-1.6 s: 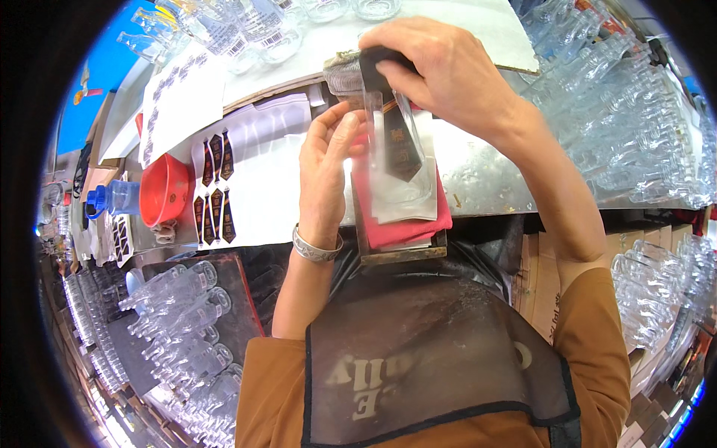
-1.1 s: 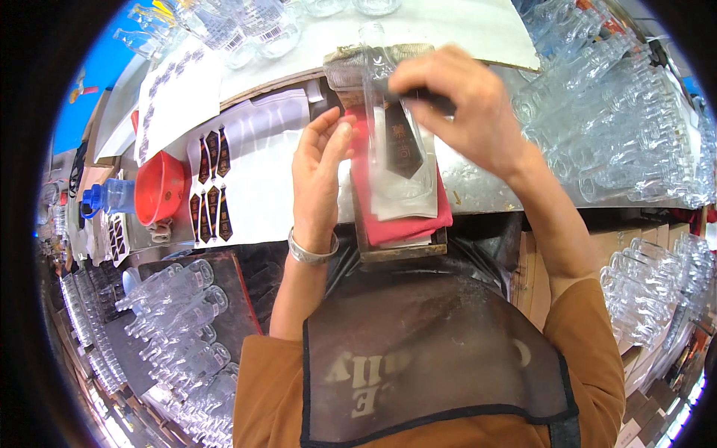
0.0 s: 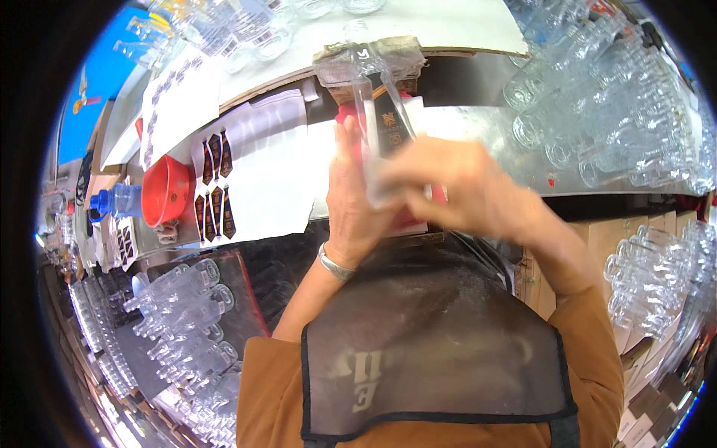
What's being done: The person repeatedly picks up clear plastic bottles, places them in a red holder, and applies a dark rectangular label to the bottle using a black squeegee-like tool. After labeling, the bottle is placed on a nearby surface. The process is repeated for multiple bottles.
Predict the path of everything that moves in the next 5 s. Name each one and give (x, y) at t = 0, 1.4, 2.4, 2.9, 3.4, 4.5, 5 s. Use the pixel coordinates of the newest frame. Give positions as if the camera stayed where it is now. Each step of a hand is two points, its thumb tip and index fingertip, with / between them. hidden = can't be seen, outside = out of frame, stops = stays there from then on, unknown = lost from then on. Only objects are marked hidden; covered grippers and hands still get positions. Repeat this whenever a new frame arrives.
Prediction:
black squeegee card: (401, 188) (471, 216) (477, 200) hidden hidden (435, 175) (438, 180)
clear bottle: (382, 121) (395, 115) (397, 115) (389, 110) (383, 111) stops
clear barcode label: hidden hidden (201, 107) (265, 104) (384, 118) stops
left hand: (409, 183)/(340, 120) (377, 179)/(328, 121) (215, 123)/(200, 99) (313, 117)/(299, 82) (391, 163)/(388, 115) (384, 132)/(378, 88) (388, 137)/(380, 92)
right hand: (409, 172)/(392, 160) (447, 170)/(446, 143) (461, 155)/(457, 132) (419, 186)/(424, 133) (416, 190)/(422, 136) (400, 115)/(402, 106) (400, 125)/(403, 113)

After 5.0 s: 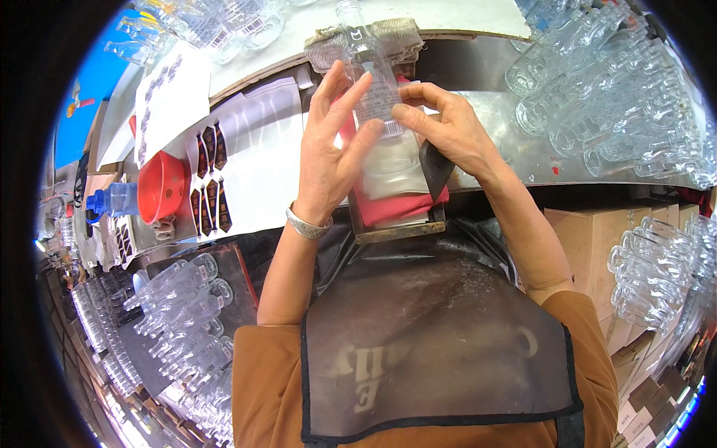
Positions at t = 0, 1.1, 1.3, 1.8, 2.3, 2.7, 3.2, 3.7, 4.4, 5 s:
black squeegee card: (435, 168) (415, 46) (414, 74) (349, 60) (353, 170) (392, 109) (405, 17) (374, 25) (462, 80) outside
clear bottle: (376, 103) (383, 102) (386, 101) (395, 106) (380, 96) (370, 105) (383, 104) (398, 102) (388, 106) outside
clear barcode label: (379, 109) (384, 109) (388, 110) (401, 109) (386, 98) (371, 116) (386, 115) (403, 112) (411, 43) outside
left hand: (381, 125)/(370, 78) (379, 127)/(354, 69) (396, 181)/(340, 96) (408, 172)/(314, 106) (391, 179)/(316, 115) (378, 181)/(322, 114) (392, 180)/(343, 115) (402, 179)/(328, 116) (375, 86)/(388, 72) (353, 128)/(344, 86)
right hand: (393, 111)/(396, 99) (409, 58)/(399, 34) (412, 83)/(397, 61) (362, 65)/(366, 61) (373, 157)/(361, 150) (420, 119)/(403, 102) (403, 20)/(401, 1) (380, 34)/(381, 20) (413, 16)/(409, 12) unknown

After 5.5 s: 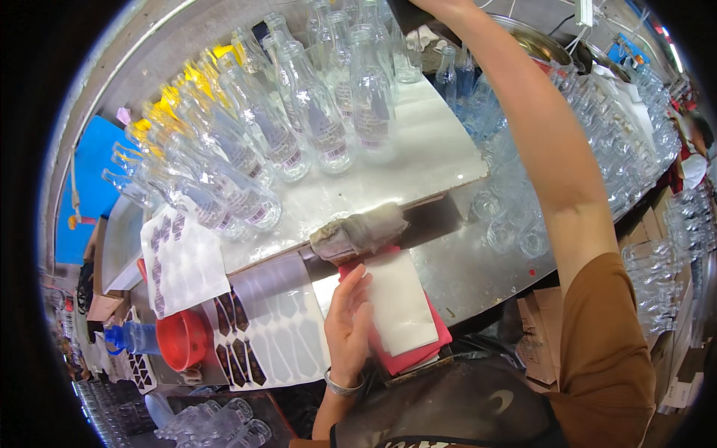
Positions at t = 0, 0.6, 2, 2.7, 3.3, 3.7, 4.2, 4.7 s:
black squeegee card: (409, 13) (507, 62) (471, 315) (475, 318) (474, 322) (471, 321) (436, 327) (433, 325)
clear bottle: hidden (451, 93) (376, 278) (376, 278) (376, 278) (376, 278) (372, 274) (371, 274)
dark tie-shaped label: (239, 311) (239, 311) (257, 329) (299, 358) (323, 363) (387, 293) (380, 291) (379, 290)
left hand: (368, 302)/(358, 269) (376, 312)/(360, 276) (318, 339)/(282, 326) (335, 382)/(304, 359) (306, 362)/(315, 352) (386, 307)/(388, 290) (375, 287)/(363, 251) (376, 287)/(358, 249)
right hand: outside outside (448, 279)/(439, 266) (451, 280)/(443, 268) (448, 287)/(440, 275) (443, 286)/(435, 274) (392, 300)/(387, 255) (389, 300)/(387, 255)

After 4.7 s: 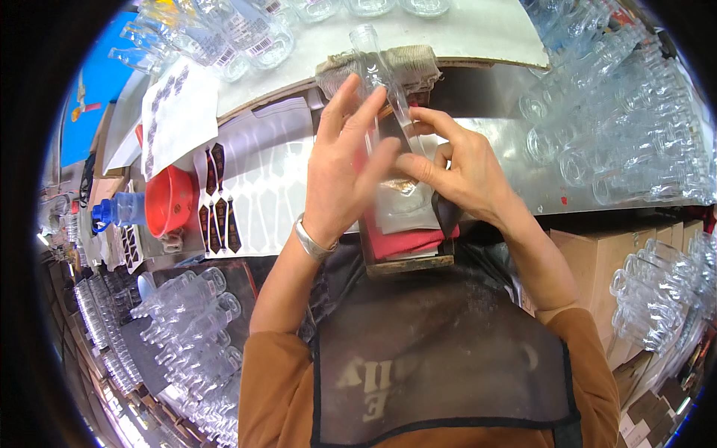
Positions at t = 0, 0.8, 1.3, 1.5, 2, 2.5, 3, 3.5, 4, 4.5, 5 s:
black squeegee card: (446, 212) (454, 226) (453, 227) (454, 224) (437, 128) (424, 106) (435, 139) (436, 138) (426, 73) (397, 165) (405, 216)
dark tie-shaped label: (391, 137) (393, 140) (392, 138) (394, 138) (396, 148) (401, 148) (396, 145) (399, 147) (396, 146) (397, 177) (395, 141)
left hand: (390, 141)/(378, 88) (386, 166)/(361, 121) (386, 168)/(359, 121) (386, 167)/(360, 121) (391, 170)/(360, 124) (394, 170)/(362, 125) (359, 84)/(383, 104) (363, 86)/(384, 103) (320, 108)/(349, 101) (324, 151)/(327, 127) (391, 236)/(340, 154)
right hand: (401, 162)/(413, 112) (410, 165)/(414, 133) (410, 165)/(414, 133) (411, 165)/(414, 133) (443, 119)/(433, 100) (406, 103)/(384, 86) (384, 79)/(413, 109) (376, 77)/(411, 107) (424, 66)/(412, 47) (389, 141)/(368, 138) (407, 215)/(394, 208)

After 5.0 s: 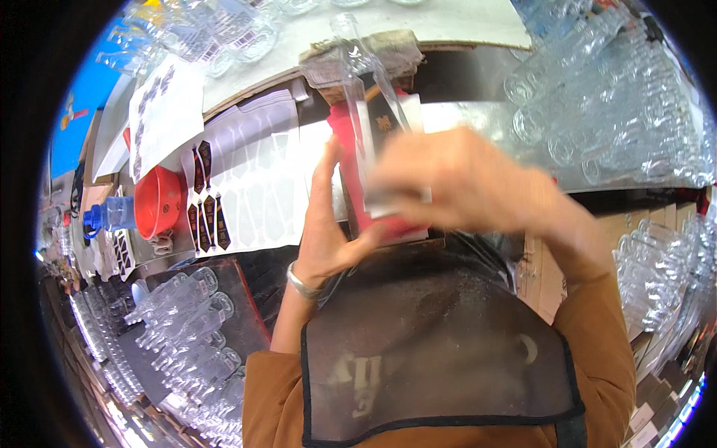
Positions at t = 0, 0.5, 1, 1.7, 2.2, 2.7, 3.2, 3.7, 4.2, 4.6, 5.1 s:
black squeegee card: (394, 196) (426, 62) (404, 33) (393, 85) (414, 237) (460, 232) (464, 223) (467, 197) (469, 201) (460, 198) (449, 193)
clear barcode label: hidden hidden hidden hidden hidden hidden hidden hidden (180, 120) (208, 139) (378, 127)
left hand: (381, 222)/(327, 138) (399, 192)/(338, 122) (402, 195)/(338, 124) (404, 194)/(328, 124) (406, 187)/(330, 125) (393, 189)/(354, 130) (397, 205)/(345, 137) (186, 86)/(168, 87) (190, 141)/(176, 122) (202, 146)/(209, 133) (384, 194)/(391, 148)
right hand: (396, 196)/(382, 188) (427, 81)/(416, 60) (408, 34)/(399, 9) (385, 81)/(380, 65) (435, 235)/(410, 222) (422, 176)/(422, 147) (428, 180)/(435, 144) (448, 144)/(448, 122) (449, 150)/(446, 128) (419, 194)/(418, 131) (413, 189)/(413, 133)

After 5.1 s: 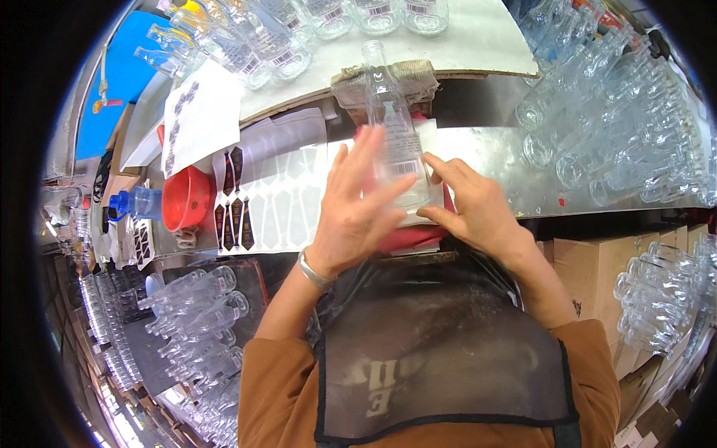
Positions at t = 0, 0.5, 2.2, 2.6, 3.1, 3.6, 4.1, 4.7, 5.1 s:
black squeegee card: (459, 210) (448, 205) (483, 162) (461, 155) (435, 100) (429, 97) (421, 95) (436, 96) (428, 81)
left hand: (400, 208)/(407, 166) (393, 171)/(390, 125) (398, 167)/(390, 121) (397, 167)/(391, 121) (400, 172)/(379, 114) (415, 211)/(343, 141) (417, 210)/(343, 145) (399, 213)/(356, 147) (406, 210)/(359, 146)
right hand: (426, 205)/(428, 154) (409, 151)/(415, 128) (482, 119)/(463, 127) (465, 146)/(455, 125) (439, 111)/(433, 84) (401, 212)/(387, 202) (396, 117)/(390, 99) (435, 129)/(430, 111) (420, 107)/(416, 81)

